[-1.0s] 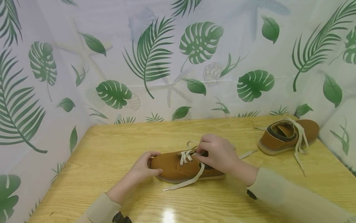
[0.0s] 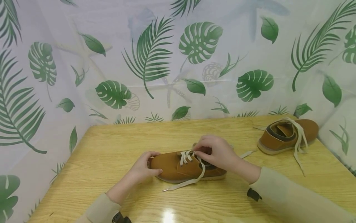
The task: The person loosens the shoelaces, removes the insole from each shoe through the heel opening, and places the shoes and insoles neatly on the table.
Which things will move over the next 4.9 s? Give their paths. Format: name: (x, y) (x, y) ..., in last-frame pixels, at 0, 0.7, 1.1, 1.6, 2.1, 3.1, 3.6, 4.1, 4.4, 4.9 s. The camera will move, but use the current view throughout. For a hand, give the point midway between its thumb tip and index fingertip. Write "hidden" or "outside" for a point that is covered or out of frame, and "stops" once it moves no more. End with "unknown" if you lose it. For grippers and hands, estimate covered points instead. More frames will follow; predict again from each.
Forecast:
right hand: (199, 149) (200, 145) (199, 148) (202, 149) (203, 148) (202, 148) (203, 149) (202, 146) (203, 146) (204, 143)

